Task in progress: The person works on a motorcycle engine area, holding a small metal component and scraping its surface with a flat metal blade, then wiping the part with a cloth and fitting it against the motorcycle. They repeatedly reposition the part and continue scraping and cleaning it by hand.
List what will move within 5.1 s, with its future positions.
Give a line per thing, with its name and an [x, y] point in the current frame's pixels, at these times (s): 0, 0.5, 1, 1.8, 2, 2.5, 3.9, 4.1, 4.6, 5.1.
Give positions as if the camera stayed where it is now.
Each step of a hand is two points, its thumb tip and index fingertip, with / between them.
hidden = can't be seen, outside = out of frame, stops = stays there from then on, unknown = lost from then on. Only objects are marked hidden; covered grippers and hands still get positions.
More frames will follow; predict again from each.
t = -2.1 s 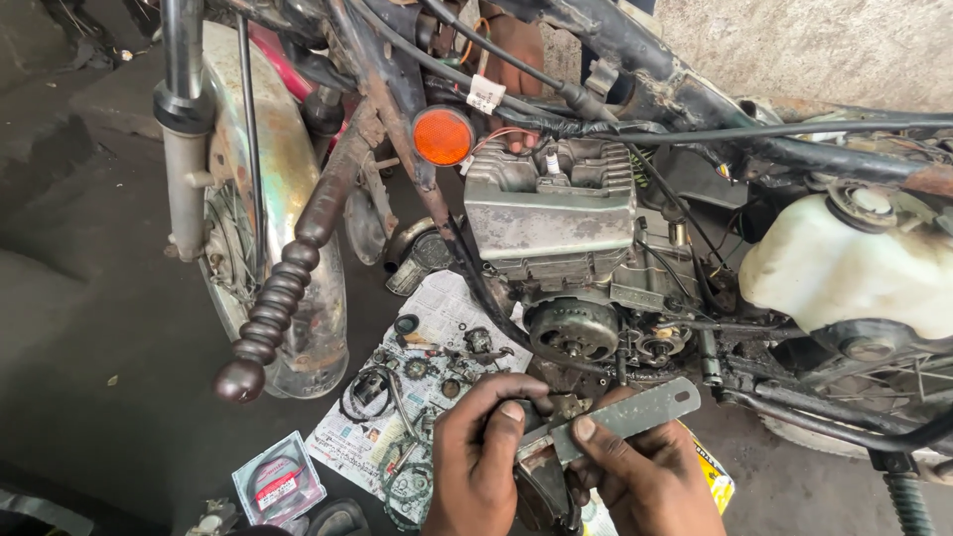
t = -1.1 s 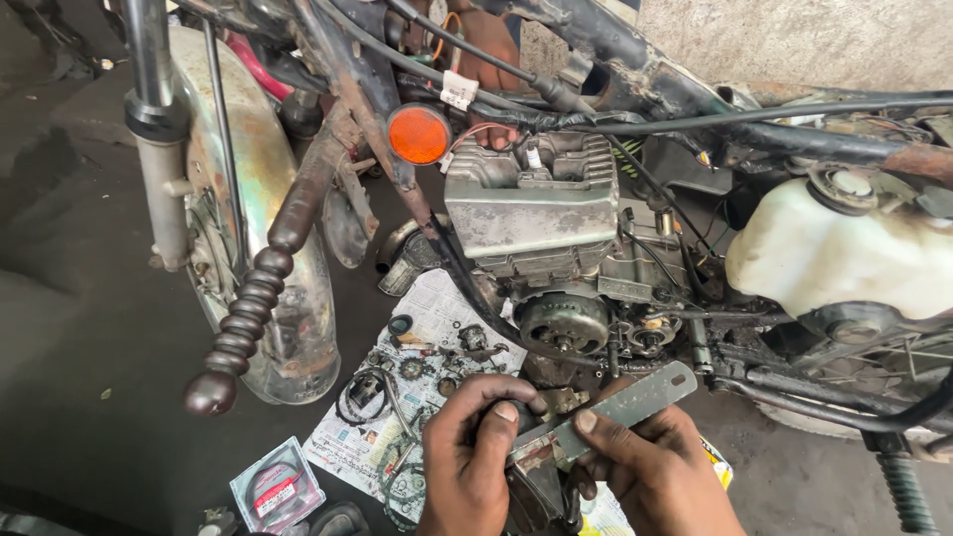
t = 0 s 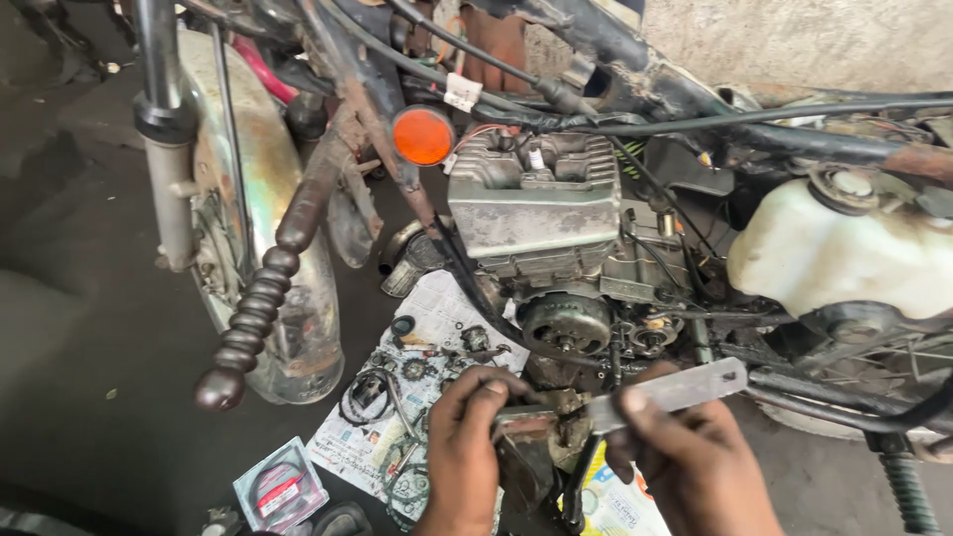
flat metal scraper blade: [667, 395] [627, 420] [616, 414] [634, 399] [638, 391] [592, 389] [620, 391] [625, 391] [622, 394] [606, 404]
metal reed valve block with black intake boot: [527, 459] [533, 456] [532, 452] [539, 453] [557, 475] [560, 488] [561, 473] [563, 472] [570, 476] [569, 479]
left hand: [497, 390]/[518, 394] [495, 385]/[541, 388] [495, 392]/[534, 387] [500, 383]/[541, 392] [529, 390]/[572, 411] [499, 379]/[557, 387] [505, 371]/[553, 374] [507, 371]/[557, 376] [512, 372]/[554, 401] [509, 370]/[550, 395]
right hand: [648, 397]/[640, 405] [577, 420]/[586, 408] [571, 415]/[580, 397] [590, 415]/[593, 396] [596, 415]/[599, 397] [569, 425]/[577, 408] [581, 405]/[584, 398] [584, 403]/[590, 400] [573, 409]/[579, 403] [568, 418]/[576, 413]

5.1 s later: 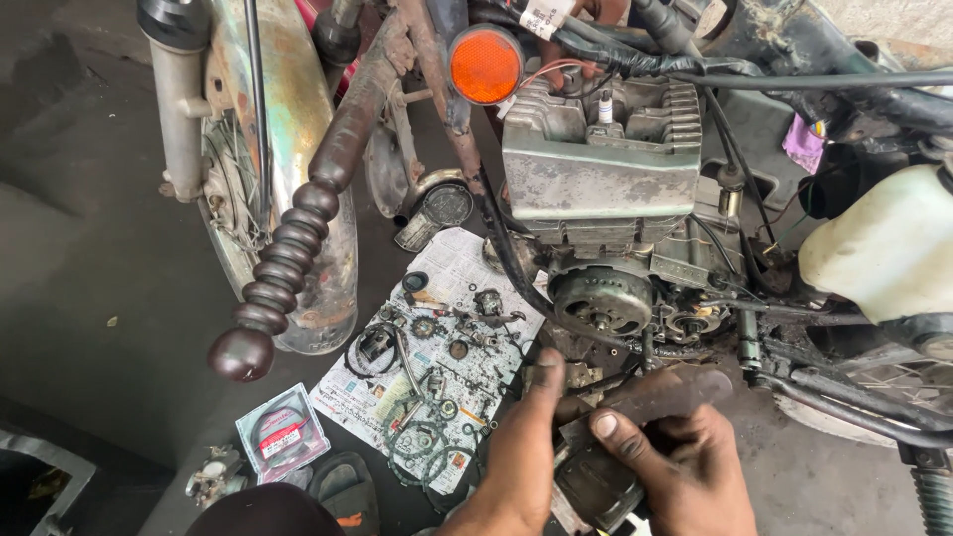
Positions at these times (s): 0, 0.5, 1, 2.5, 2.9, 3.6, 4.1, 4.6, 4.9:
flat metal scraper blade: [649, 406] [679, 404] [655, 409] [648, 400] [667, 398] [643, 413] hidden hidden hidden
metal reed valve block with black intake boot: [596, 479] [597, 481] [595, 478] [594, 482] [600, 481] [587, 479] [570, 448] [563, 461] [567, 440]
left hand: [542, 357]/[576, 384] [534, 359]/[592, 383] [534, 360]/[581, 384] [530, 361]/[570, 364] [522, 357]/[597, 397] [508, 352]/[599, 390] [494, 349]/[582, 392] [570, 395]/[599, 398] [550, 376]/[579, 377]
right hand: [606, 417]/[613, 412] [634, 410]/[636, 402] [602, 424]/[607, 416] [612, 415]/[612, 399] [620, 419]/[624, 410] [595, 435]/[599, 420] [567, 498]/[577, 485] outside/[568, 507] [548, 529]/[552, 509]

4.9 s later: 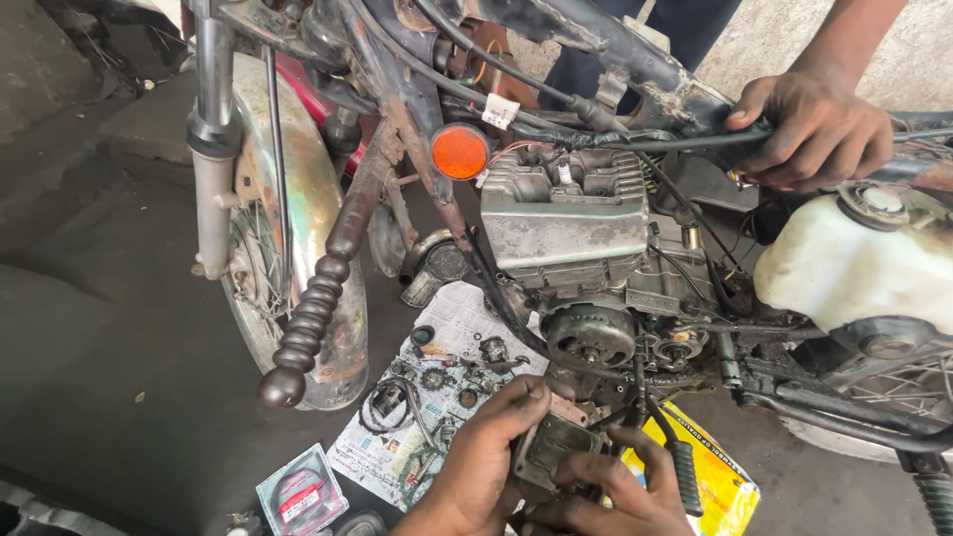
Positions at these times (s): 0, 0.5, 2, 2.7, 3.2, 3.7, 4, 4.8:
metal reed valve block with black intake boot: [557, 450] [526, 414] [563, 468] [526, 423] [501, 420] [555, 496] [549, 479] [520, 451]
dirty grey cloth rag: hidden hidden outside outside [567, 441] [627, 456] [597, 469] [572, 455]
left hand: [537, 392]/[563, 392] [484, 368]/[517, 368] [554, 472]/[561, 416] [549, 451]/[525, 366] [514, 422]/[508, 382] [577, 525]/[572, 466] [572, 502]/[566, 449] [508, 427]/[510, 393]
right hand: [548, 535]/[549, 515] [566, 486]/[565, 479] [560, 517]/[569, 427] outside [576, 443]/[569, 406] [636, 441]/[681, 411] [573, 497]/[587, 438] [598, 535]/[575, 456]

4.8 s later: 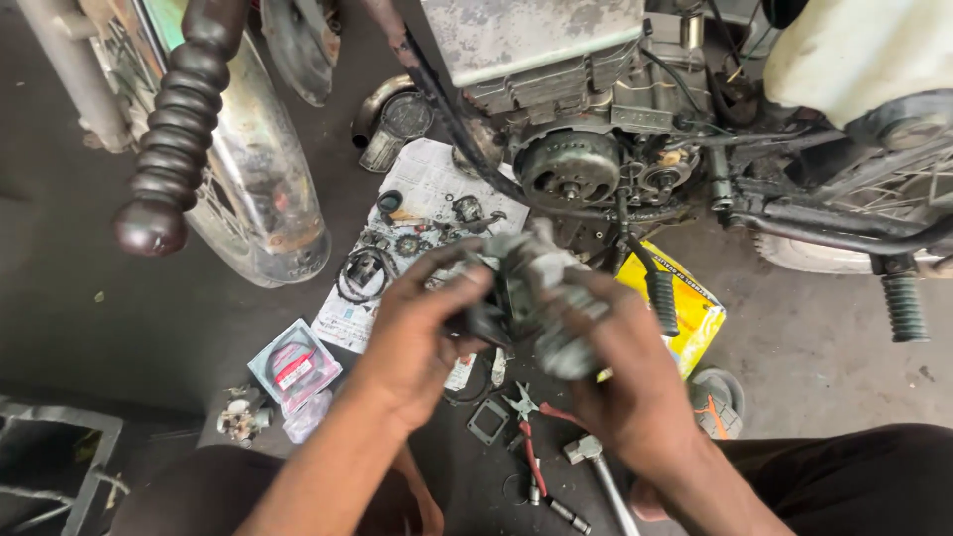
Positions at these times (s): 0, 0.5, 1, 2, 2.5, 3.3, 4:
metal reed valve block with black intake boot: [494, 305] [508, 330] [518, 342] [540, 349] [550, 350] [559, 346] [590, 379]
dirty grey cloth rag: [551, 301] [575, 329] [634, 310] [521, 424] [521, 424] hidden hidden
left hand: [479, 279]/[479, 248] [506, 311]/[519, 288] [515, 330]/[528, 286] [523, 316]/[537, 290] [527, 306]/[522, 279] [535, 311]/[543, 281] [547, 371]/[561, 284]
right hand: [580, 376]/[554, 296] [570, 370]/[566, 296] [604, 350]/[627, 260] [534, 406]/[548, 312] [528, 411]/[552, 312] [541, 405]/[560, 309] [620, 306]/[587, 319]

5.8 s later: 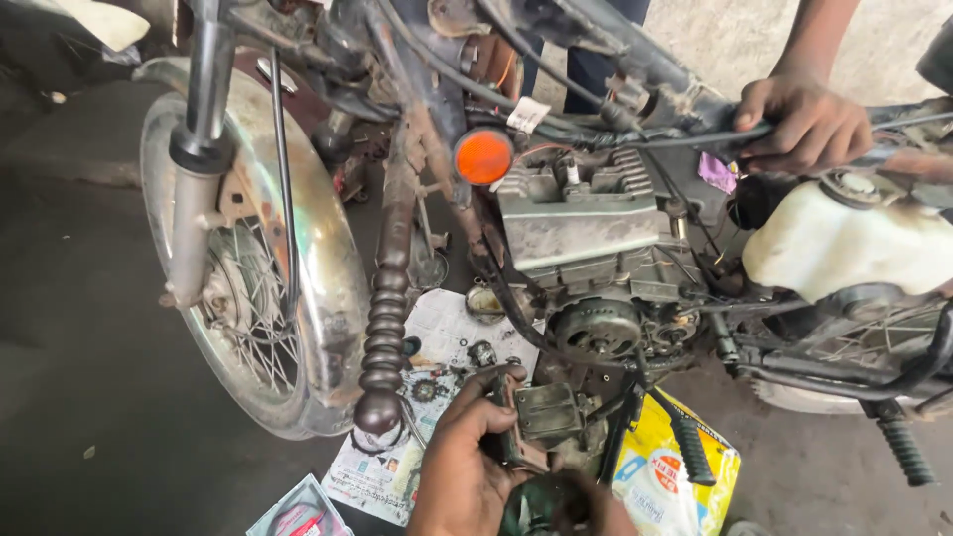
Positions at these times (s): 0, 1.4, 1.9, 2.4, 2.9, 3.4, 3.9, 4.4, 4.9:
metal reed valve block with black intake boot: [533, 420] [582, 446] [582, 446] [603, 461] [620, 469] [617, 471] [604, 465] [638, 457] [633, 460]
left hand: [500, 411]/[519, 375] [556, 448]/[579, 386] [560, 435]/[574, 391] [559, 432]/[564, 435] [609, 464]/[594, 418] [604, 452]/[595, 429] [581, 440]/[574, 437] [633, 487]/[606, 452] [635, 495]/[605, 470]
right hand: [561, 519]/[557, 475] [593, 513]/[580, 494] [597, 509]/[603, 485] [637, 496]/[645, 462] [653, 476]/[657, 445] [661, 463]/[651, 433] [646, 451]/[632, 408] [629, 520]/[644, 435] [626, 500]/[649, 440]

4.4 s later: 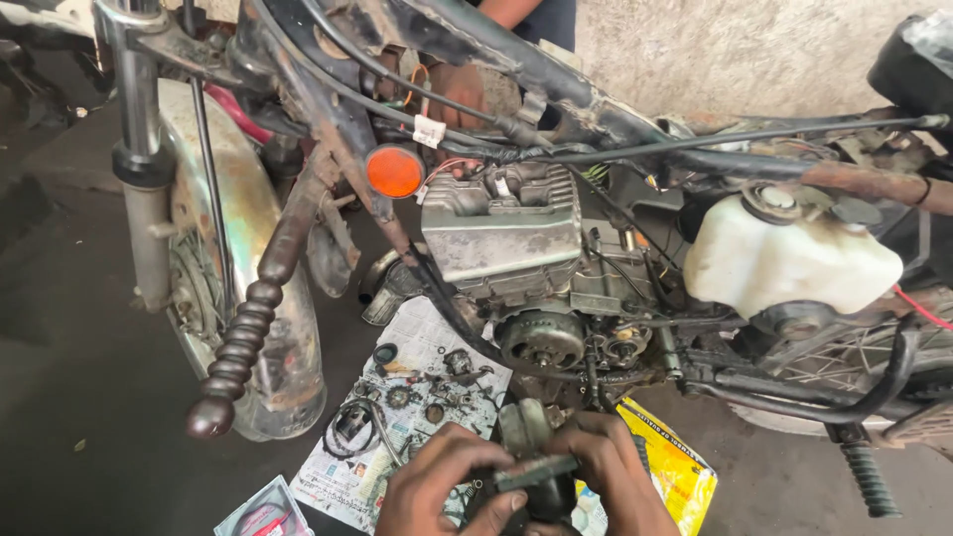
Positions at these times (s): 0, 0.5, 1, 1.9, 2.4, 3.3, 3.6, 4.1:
metal reed valve block with black intake boot: [536, 467] [542, 471] [508, 477] [469, 492] [405, 430] [401, 401] [411, 406] [420, 431]
left hand: [519, 498]/[502, 463] [526, 506]/[509, 480] [503, 508]/[490, 405] [460, 526]/[464, 408] [413, 454]/[392, 379] [398, 407]/[392, 375] [403, 410]/[404, 379] [413, 446]/[409, 402]
right hand: [527, 531]/[548, 446] [543, 511]/[565, 452] [523, 516]/[527, 472] [487, 476]/[466, 459] [471, 429]/[451, 413] [493, 488]/[496, 479] unknown

